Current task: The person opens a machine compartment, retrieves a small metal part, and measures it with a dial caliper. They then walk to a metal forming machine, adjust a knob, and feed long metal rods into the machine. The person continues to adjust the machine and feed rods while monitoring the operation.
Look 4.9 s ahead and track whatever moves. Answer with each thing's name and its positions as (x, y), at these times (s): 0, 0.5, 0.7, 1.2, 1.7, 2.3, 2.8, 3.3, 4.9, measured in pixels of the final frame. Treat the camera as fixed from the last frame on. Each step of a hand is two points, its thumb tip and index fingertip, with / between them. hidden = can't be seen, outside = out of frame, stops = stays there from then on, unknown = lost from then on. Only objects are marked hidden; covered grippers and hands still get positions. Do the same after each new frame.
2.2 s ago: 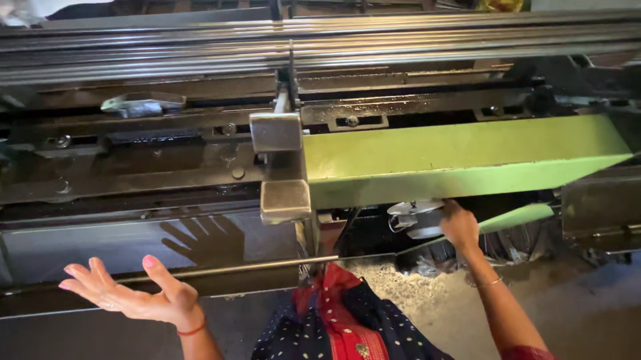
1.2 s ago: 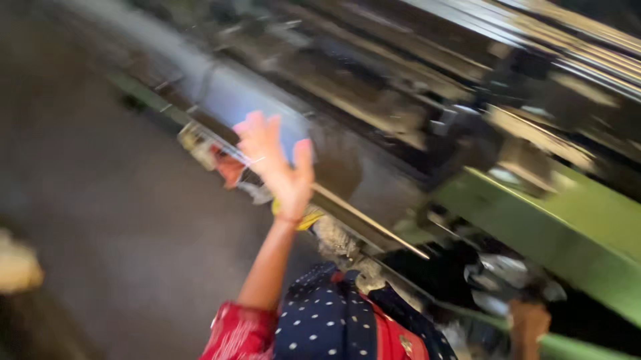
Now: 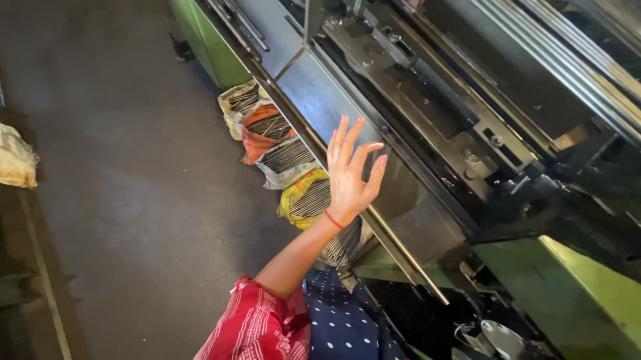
green hinged machine cover: (566, 295) (566, 295) (566, 295) (566, 295) (566, 295) outside outside outside hidden
round metal crank wheel: (506, 340) (507, 342) (511, 348) (515, 356) (511, 356) (511, 358) hidden hidden hidden
left hand: (383, 157)/(378, 147) (380, 158)/(376, 150) (377, 157)/(376, 151) (377, 158)/(369, 144) outside outside/(598, 298) outside outside outside
right hand: (492, 322)/(495, 328) (486, 325)/(489, 332) (489, 321)/(493, 329) outside (518, 359)/outside (493, 350)/(492, 355) outside outside outside

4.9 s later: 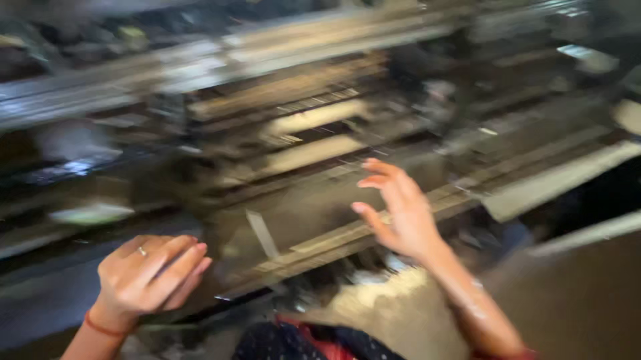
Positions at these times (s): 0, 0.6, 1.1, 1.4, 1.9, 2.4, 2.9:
right hand: (362, 208)/(370, 188) (549, 236)/(555, 228) outside outside/(631, 28) unknown

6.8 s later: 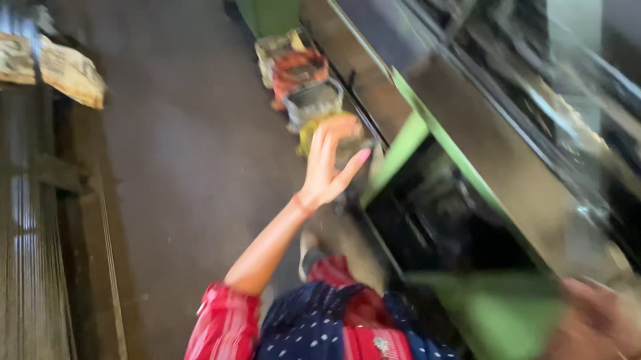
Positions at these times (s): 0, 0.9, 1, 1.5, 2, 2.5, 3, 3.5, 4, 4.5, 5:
left hand: (363, 156)/(352, 133) outside outside outside outside outside (261, 168)/(279, 165) outside outside outside outside
right hand: (577, 274)/(587, 275) outside outside outside outside outside (266, 185)/(286, 192) outside outside outside outside

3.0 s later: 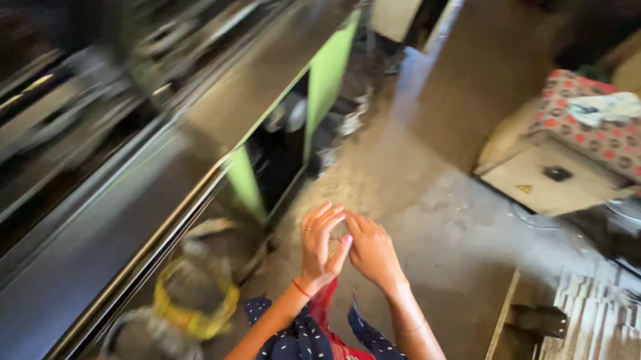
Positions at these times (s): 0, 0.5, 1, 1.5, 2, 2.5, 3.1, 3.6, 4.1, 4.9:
left hand: (351, 238)/(343, 217) (446, 149)/(458, 134) (475, 33)/(476, 31) outside outside outside outside outside outside outside
right hand: (349, 240)/(346, 216) (493, 194)/(500, 184) (498, 24)/(492, 19) outside outside outside outside outside stops

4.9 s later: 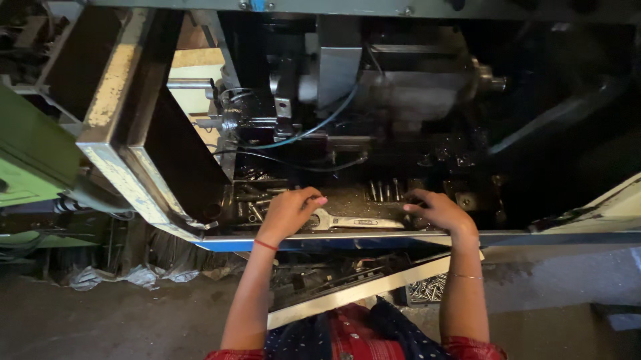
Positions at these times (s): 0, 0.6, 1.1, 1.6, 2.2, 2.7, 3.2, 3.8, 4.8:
left hand: (326, 200)/(320, 199) (324, 204)/(318, 198) (322, 202)/(315, 194) (342, 206)/(332, 198) (340, 219)/(329, 208) (341, 218)/(330, 206) (341, 219)/(330, 207) (343, 221)/(332, 209) (339, 226)/(331, 215)
right hand: (405, 209)/(408, 198) (405, 209)/(408, 196) (404, 209)/(408, 194) (404, 208)/(409, 194) (402, 209)/(409, 191) (403, 209)/(410, 190) (402, 212)/(406, 194) (402, 212)/(406, 194) (506, 78)/(506, 84)

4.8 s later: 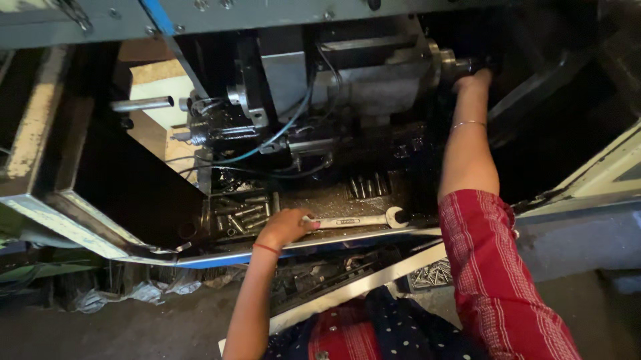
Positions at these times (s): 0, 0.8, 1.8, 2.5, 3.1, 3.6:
small metal pin: hidden (464, 68) (356, 172) (345, 187) (346, 199) (345, 193)
right hand: (471, 55)/(472, 61) (477, 51)/(475, 55) (358, 163)/(354, 159) (344, 197)/(341, 187) (341, 209)/(348, 202) (345, 205)/(343, 187)

